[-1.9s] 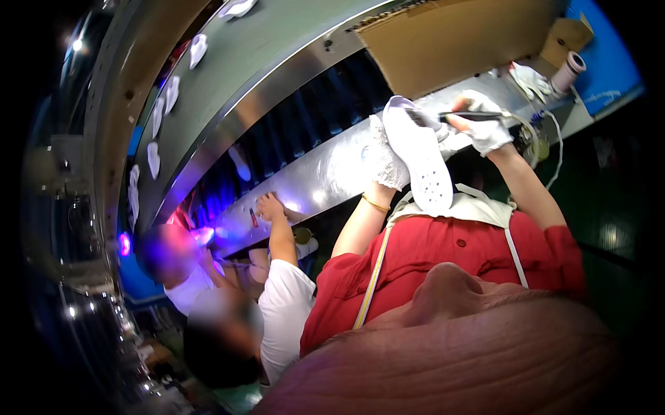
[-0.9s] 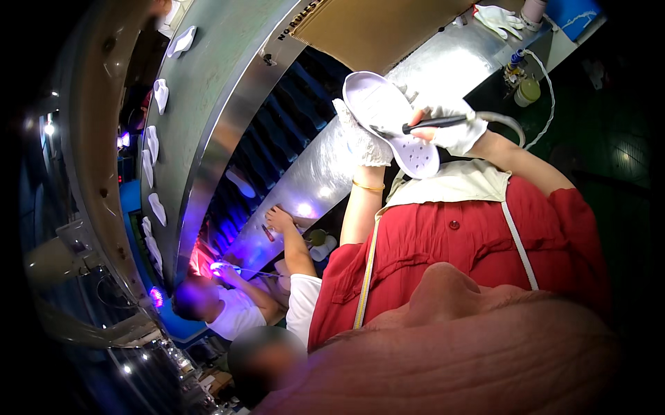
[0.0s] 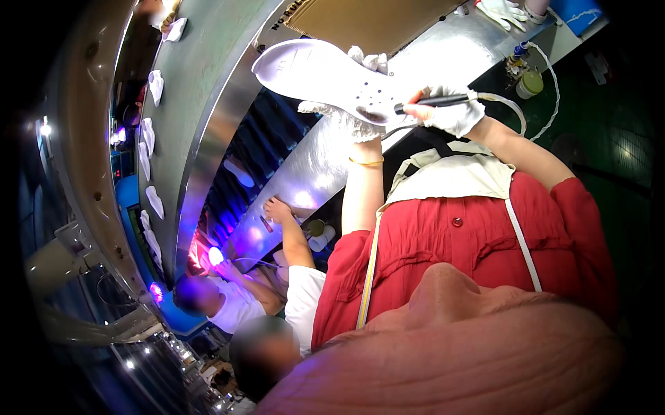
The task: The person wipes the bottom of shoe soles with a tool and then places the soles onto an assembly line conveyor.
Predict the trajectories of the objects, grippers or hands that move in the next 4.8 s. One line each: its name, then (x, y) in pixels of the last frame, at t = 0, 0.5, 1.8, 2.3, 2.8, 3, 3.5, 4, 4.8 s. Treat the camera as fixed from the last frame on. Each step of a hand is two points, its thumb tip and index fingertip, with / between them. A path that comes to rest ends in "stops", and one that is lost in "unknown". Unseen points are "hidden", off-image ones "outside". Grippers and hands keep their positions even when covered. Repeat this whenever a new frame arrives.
white shoe sole: (330, 83) (340, 76) (344, 73) (383, 106) (377, 92) (367, 90) (343, 91) (325, 91) (312, 90)
black-handled brush with hose: (418, 105) (414, 102) (418, 77) (422, 64) (407, 96) (411, 97) (407, 115) (390, 132) (391, 119)
left hand: (314, 93)/(354, 50) (302, 109)/(351, 54) (317, 70)/(335, 57) (337, 93)/(369, 66) (329, 90)/(358, 64) (325, 83)/(352, 57) (297, 90)/(330, 61) (293, 123)/(326, 77) (283, 114)/(320, 74)
right hand: (407, 110)/(406, 108) (408, 117)/(405, 110) (411, 94)/(408, 87) (406, 69)/(411, 67) (399, 101)/(391, 89) (400, 107)/(392, 96) (396, 127)/(393, 120) (382, 139)/(376, 133) (380, 132)/(377, 128)

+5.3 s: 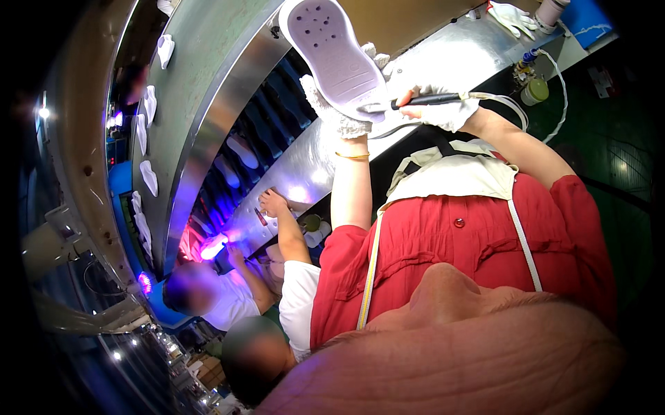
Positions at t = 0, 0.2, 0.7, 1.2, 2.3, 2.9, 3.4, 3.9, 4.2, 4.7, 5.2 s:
white shoe sole: (335, 58) (330, 59) (365, 56) (380, 56) (375, 59) (374, 64) (385, 74) (390, 76) (377, 80) (362, 79) (386, 91)
black-handled brush with hose: (414, 102) (423, 114) (419, 104) (420, 90) (433, 76) (412, 106) (411, 74) (430, 34) (445, 84) (448, 78) (422, 55)
left hand: (303, 84)/(340, 46) (297, 83)/(335, 44) (321, 54)/(369, 37) (339, 46)/(370, 41) (339, 70)/(374, 49) (341, 83)/(380, 71) (344, 88)/(379, 61) (356, 87)/(393, 65) (340, 92)/(369, 66) (333, 94)/(362, 64) (352, 97)/(386, 73)
right hand: (399, 113)/(397, 107) (410, 123)/(408, 119) (417, 117)/(409, 113) (417, 108)/(409, 103) (414, 88)/(416, 85) (401, 110)/(395, 102) (406, 77)/(398, 71) (426, 41)/(425, 38) (447, 91)/(442, 92) (444, 95)/(440, 87) (416, 70)/(414, 61)

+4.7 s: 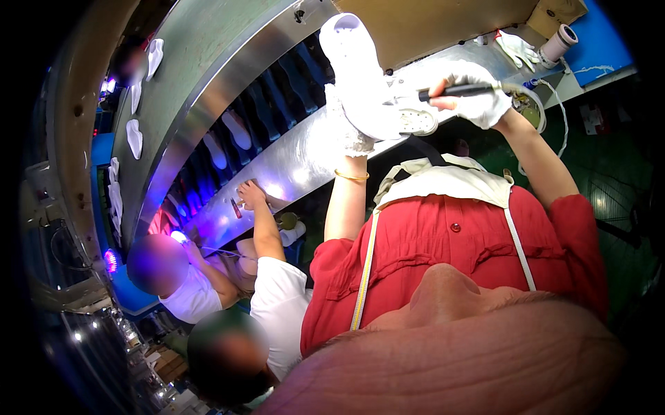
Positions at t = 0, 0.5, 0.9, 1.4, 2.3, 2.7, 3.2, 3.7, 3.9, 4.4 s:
white shoe sole: (359, 78) (380, 94) (355, 96) (341, 86) (323, 95) (317, 97) (363, 86) (358, 70) outside hidden
black-handled brush with hose: (442, 92) (413, 72) (412, 124) (407, 123) (389, 134) (385, 123) (399, 105) (421, 113) (616, 78) (545, 114)
left hand: (325, 89)/(359, 66) (342, 96)/(379, 79) (326, 108)/(352, 83) (332, 121)/(333, 95) (299, 131)/(329, 90) (290, 121)/(318, 77) (330, 102)/(361, 74) (318, 82)/(352, 56) outside outside
right hand: (435, 107)/(432, 100) (412, 80)/(411, 71) (419, 131)/(414, 124) (420, 118)/(422, 117) (405, 122)/(407, 122) (411, 108)/(412, 109) (397, 113)/(394, 103) (407, 123)/(405, 116) (518, 57)/(519, 49) (492, 88)/(494, 84)

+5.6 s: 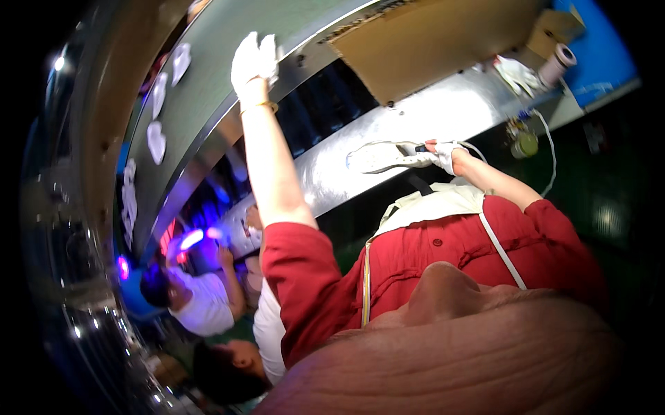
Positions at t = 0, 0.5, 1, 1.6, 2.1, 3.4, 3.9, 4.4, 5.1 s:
black-handled brush with hose: (426, 148) (403, 159) (411, 161) stops
left hand: (270, 37)/(252, 34) (260, 43)/(258, 58) (253, 50)/(253, 63) (256, 52)/(258, 62) (257, 50)/(259, 63) (256, 57)/(259, 69) (259, 54)/(258, 68) (253, 58)/(252, 69) (251, 61)/(248, 68)
right hand: (429, 146)/(425, 141) (421, 155)/(415, 161) (420, 71)/(414, 73) (487, 21)/(429, 22) (460, 29)/(411, 30) outside outside outside outside

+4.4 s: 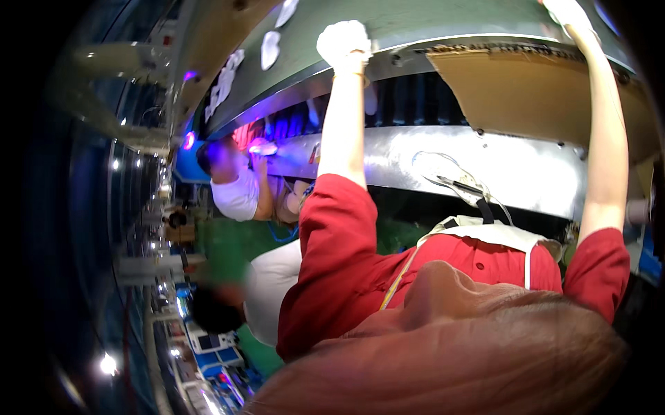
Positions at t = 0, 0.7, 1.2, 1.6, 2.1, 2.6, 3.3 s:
right hand: outside outside outside outside outside (551, 2)/(560, 1) outside

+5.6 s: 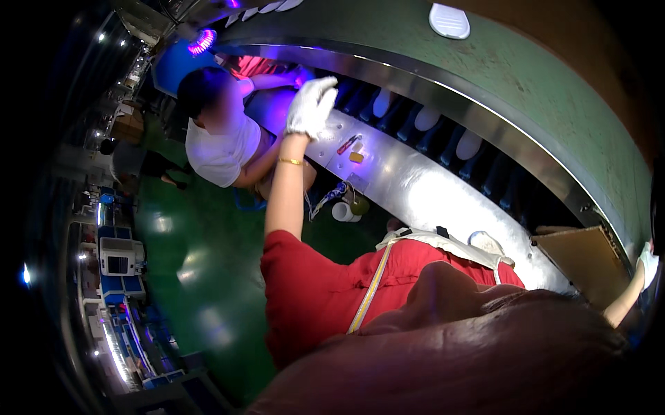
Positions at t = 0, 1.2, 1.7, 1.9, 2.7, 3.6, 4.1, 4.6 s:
white shoe sole: hidden hidden hidden hidden (416, 21) (401, 21) stops
white shoe sole: hidden hidden hidden hidden (456, 37) (472, 42) stops
white shoe sole: hidden hidden hidden hidden (504, 62) (516, 64) (525, 82) (525, 82)
left hand: (332, 92)/(331, 82) (273, 16)/(270, 9) (279, 16)/(285, 6) (287, 18)/(299, 7) (426, 48)/(444, 46) (380, 53)/(383, 33) (447, 59)/(459, 45) (460, 51)/(467, 40)
right hand: (648, 239)/(653, 238) (399, 88)/(397, 64) (413, 90)/(418, 72) (419, 83)/(421, 63) (496, 94)/(504, 89) (523, 93)/(528, 87) (478, 258)/(475, 260) (491, 273)/(487, 272)

